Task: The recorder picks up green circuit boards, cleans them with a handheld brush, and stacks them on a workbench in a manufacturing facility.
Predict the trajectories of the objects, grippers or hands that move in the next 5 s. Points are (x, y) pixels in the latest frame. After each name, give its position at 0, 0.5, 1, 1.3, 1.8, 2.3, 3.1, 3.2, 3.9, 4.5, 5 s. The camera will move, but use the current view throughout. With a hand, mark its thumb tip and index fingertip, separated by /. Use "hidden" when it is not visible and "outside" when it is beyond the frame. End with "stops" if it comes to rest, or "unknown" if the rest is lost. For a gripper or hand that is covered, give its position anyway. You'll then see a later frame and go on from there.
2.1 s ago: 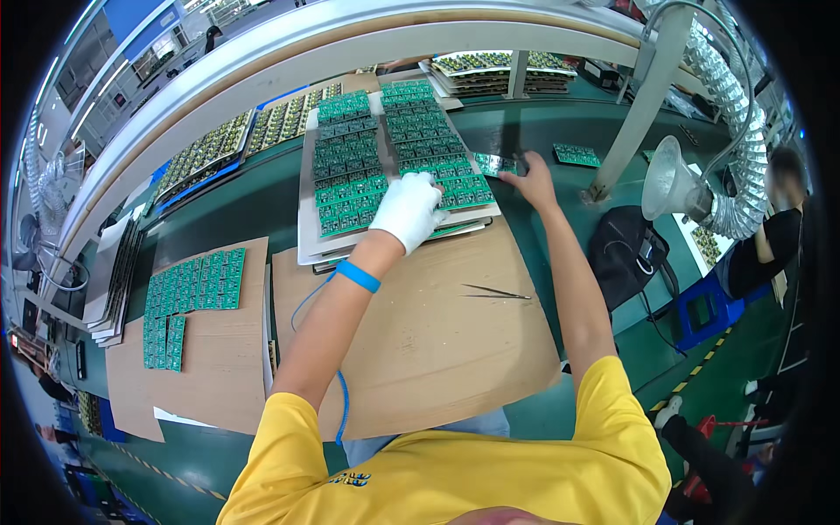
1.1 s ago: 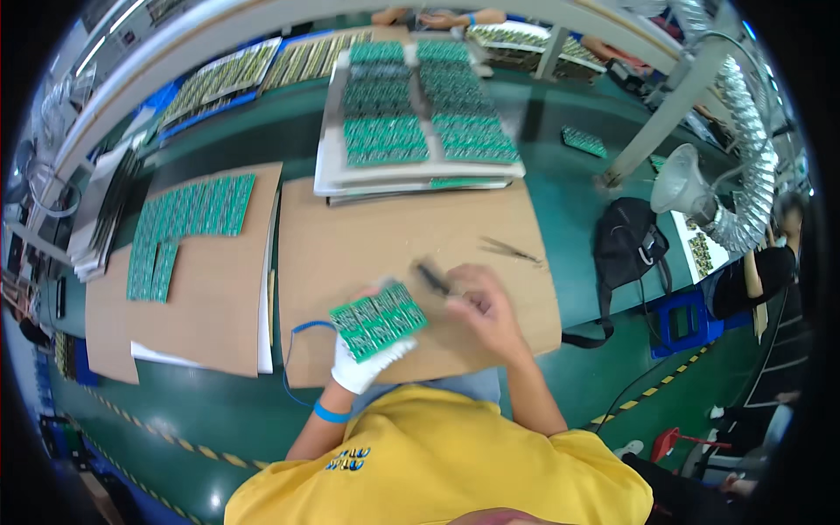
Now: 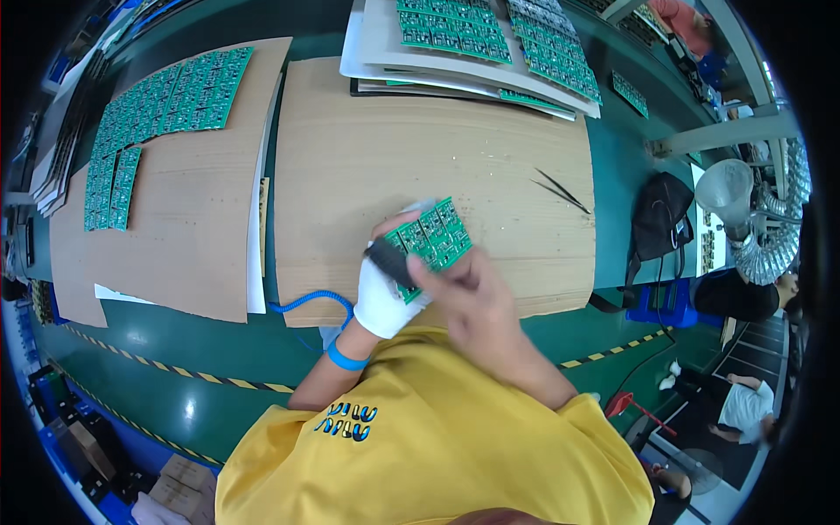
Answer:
black handheld brush: (398, 266) (507, 230) (492, 280) (513, 208) (512, 212) (523, 243) (642, 150) (640, 124) (591, 60) (571, 182) (484, 213)
green circuit board: (428, 245) (419, 248) (415, 259) (442, 207) (443, 213) (456, 276) (164, 175) (151, 175) (133, 184) stops
green circuit board: (629, 93) (629, 93) (629, 93) (629, 93) (629, 93) (629, 93) (629, 93) (629, 93) (567, 78) (504, 186) (413, 234)
left hand: (451, 279)/(417, 215) (446, 291)/(412, 212) (426, 297)/(404, 217) (427, 259)/(423, 212) (427, 256)/(424, 212) (409, 317)/(421, 257) (170, 203)/(141, 189) (162, 197)/(137, 187) (147, 205)/(126, 202) (396, 281)/(364, 206) (435, 293)/(383, 220)
right hand: (466, 273)/(436, 242) (499, 256)/(510, 228) (471, 279)/(483, 250) (495, 226)/(490, 217) (496, 227)/(489, 219) (499, 272)/(502, 252) (637, 140)/(627, 137) (636, 119)/(623, 118) (570, 78)/(589, 64) (522, 239)/(542, 187) (486, 233)/(493, 214)

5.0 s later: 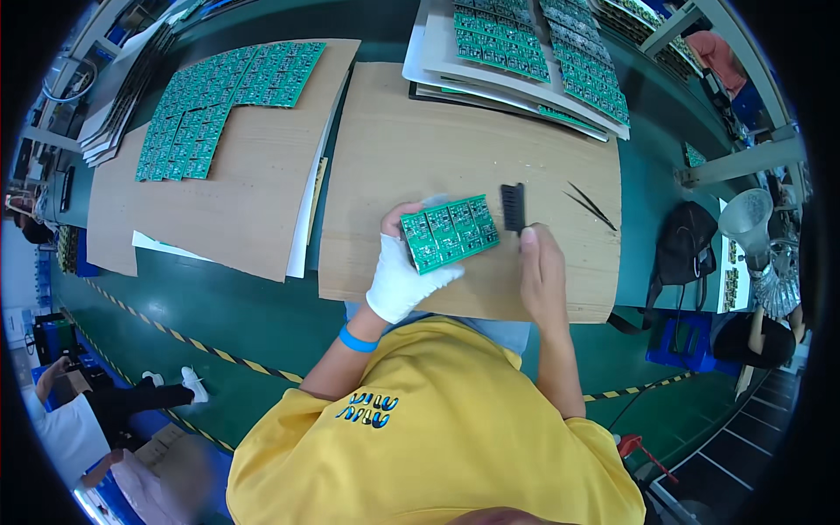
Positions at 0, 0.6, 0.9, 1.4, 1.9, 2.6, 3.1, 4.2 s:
black handheld brush: (516, 215) (483, 219) (472, 221) (492, 225) (511, 226) (519, 207) (519, 203) (528, 216)
green circuit board: (449, 232) (459, 234) (453, 231) (456, 233) (457, 234) (464, 200) (468, 209) (476, 247)
left hand: (463, 280)/(424, 206) (491, 281)/(450, 201) (485, 271)/(451, 203) (483, 273)/(447, 209) (482, 276)/(445, 209) (408, 207)/(439, 189) (400, 201)/(440, 180) (461, 270)/(454, 231)
right hand: (515, 233)/(524, 217) (498, 235)/(494, 211) (496, 246)/(488, 214) (500, 269)/(477, 232) (527, 255)/(523, 221) (510, 213)/(500, 212) (512, 205)/(502, 212) (494, 249)/(504, 240)

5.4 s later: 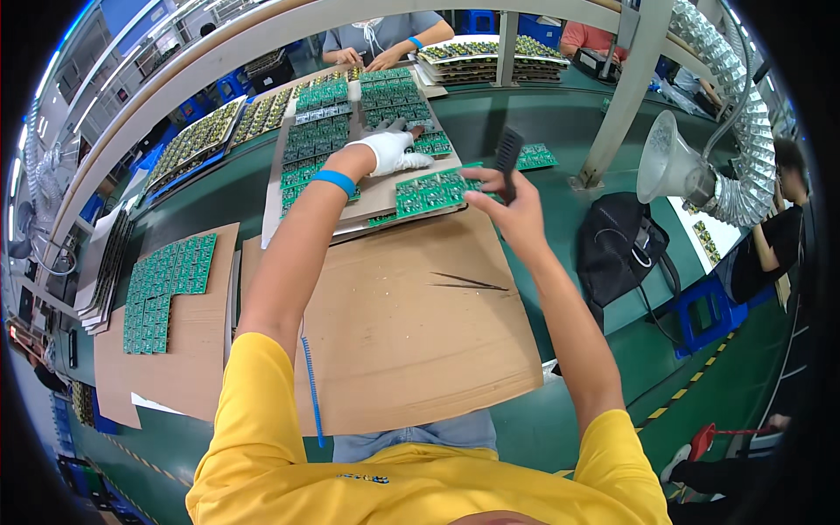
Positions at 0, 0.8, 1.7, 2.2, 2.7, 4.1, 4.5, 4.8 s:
black handheld brush: (507, 161) (502, 129) (546, 239) (473, 288) (394, 333) (391, 338) (421, 331) (401, 343)
green circuit board: (436, 192) (432, 175) (416, 151) stops
green circuit board: (532, 157) (502, 159) (530, 256) (446, 317) (260, 433) (339, 362) (322, 370) (335, 367)
green circuit board: (420, 144) (403, 135) stops
left hand: (430, 162)/(418, 128) (431, 189)/(426, 149) (424, 158)/(417, 132) (404, 306)/(414, 225) (283, 450)/(252, 401) (377, 386)/(334, 338) (355, 400)/(322, 341) (339, 385)/(331, 337)
right hand: (467, 195)/(478, 179) (490, 154)/(526, 147) (521, 255)/(548, 269) (435, 317)/(453, 313) (397, 347)/(405, 343) (416, 358)/(401, 338) (417, 354)/(422, 332) (385, 370)/(390, 349)

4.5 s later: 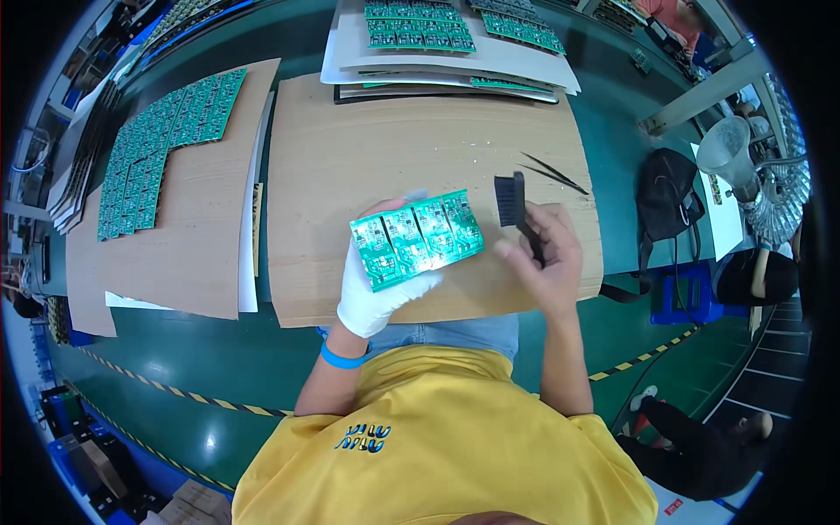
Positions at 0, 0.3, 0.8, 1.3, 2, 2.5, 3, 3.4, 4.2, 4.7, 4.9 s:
black handheld brush: (516, 213) (494, 221) (499, 182) (511, 262) (547, 233) (543, 231) (545, 221) (420, 56) (412, 17) (562, 28) (603, 47)
green circuit board: (416, 239) (421, 236) (426, 202) (393, 235) (183, 206) (176, 179) (177, 184) (311, 106) (401, 59) (399, 46) (396, 45)
green circuit board: (421, 37) (421, 37) (421, 37) (421, 37) (421, 37) (421, 37) (421, 37) (417, 35) (405, 17) (416, 14) (416, 14)
left hand: (443, 282)/(401, 203) (421, 262)/(402, 202) (367, 212)/(414, 197) (396, 268)/(344, 213) (186, 223)/(156, 230) (191, 197)/(158, 213) (193, 204)/(176, 218) (293, 157)/(261, 107) (379, 94)/(370, 36) (383, 72)/(354, 30) (396, 67)/(366, 17)
right hand: (505, 238)/(516, 214) (468, 250)/(480, 226) (483, 195)/(482, 192) (462, 243)/(461, 220) (479, 226)/(482, 224) (471, 227)/(473, 226) (481, 218)/(478, 220) (454, 65)/(441, 28) (424, 26)/(426, 17) (557, 29)/(550, 37) (594, 50)/(590, 56)

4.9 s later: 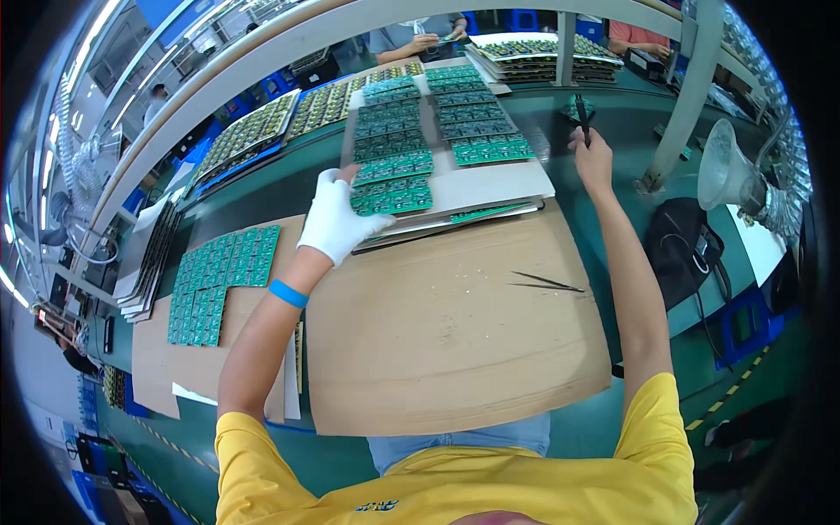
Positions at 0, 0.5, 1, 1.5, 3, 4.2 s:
black handheld brush: (583, 121) (566, 119) (619, 130) (485, 429) (458, 344) (511, 370)
green circuit board: (577, 110) (572, 105) (584, 119) (433, 403) (398, 374) (395, 374)
left hand: (392, 218)/(362, 175) (399, 221)/(370, 174) (408, 224)/(374, 164) (499, 382)/(467, 325) (462, 393)/(413, 347) (426, 399)/(406, 338)
right hand: (576, 129)/(576, 135) (576, 127)/(578, 113) (605, 123)/(598, 125) (491, 408)/(481, 374) (498, 365)/(463, 342) (471, 385)/(478, 365)

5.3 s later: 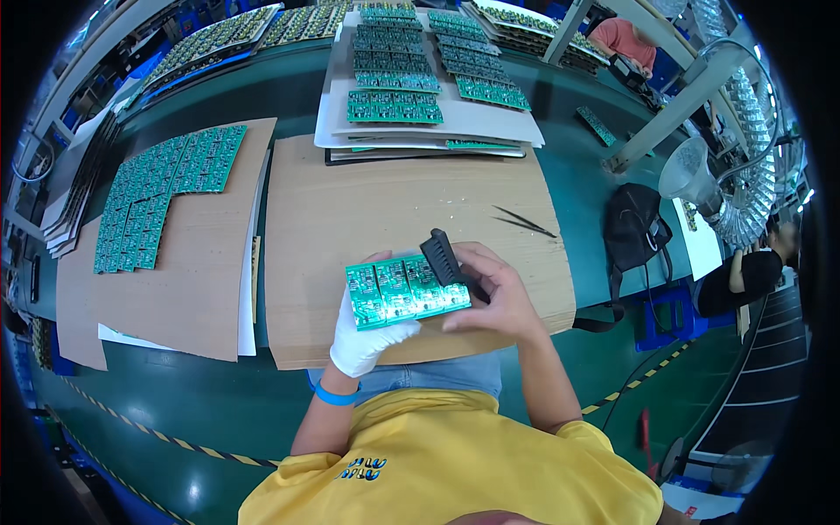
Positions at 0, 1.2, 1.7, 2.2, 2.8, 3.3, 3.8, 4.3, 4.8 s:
black handheld brush: (448, 264) (526, 115) (596, 119) (613, 129) (450, 252) (421, 269) (447, 259) (461, 280) (478, 239)
green circuit board: (407, 289) (495, 117) stops
green circuit board: (596, 126) (596, 126) (596, 126) (583, 103) (389, 294) (393, 295) (399, 286) (391, 291) (399, 257)
left hand: (420, 333)/(384, 255) (411, 312)/(412, 279) (408, 315)/(411, 285) (414, 315)/(415, 284) (425, 319)/(376, 250) (433, 316)/(389, 261) (431, 312)/(385, 258) (395, 298)/(379, 258) (402, 281)/(390, 245)
right hand: (443, 320)/(440, 253) (522, 136)/(528, 110) (573, 127)/(586, 129) (586, 128)/(602, 138) (440, 295)/(448, 246) (456, 289)/(432, 269) (481, 273)/(462, 252) (455, 296)/(466, 265) (458, 257)/(459, 246)

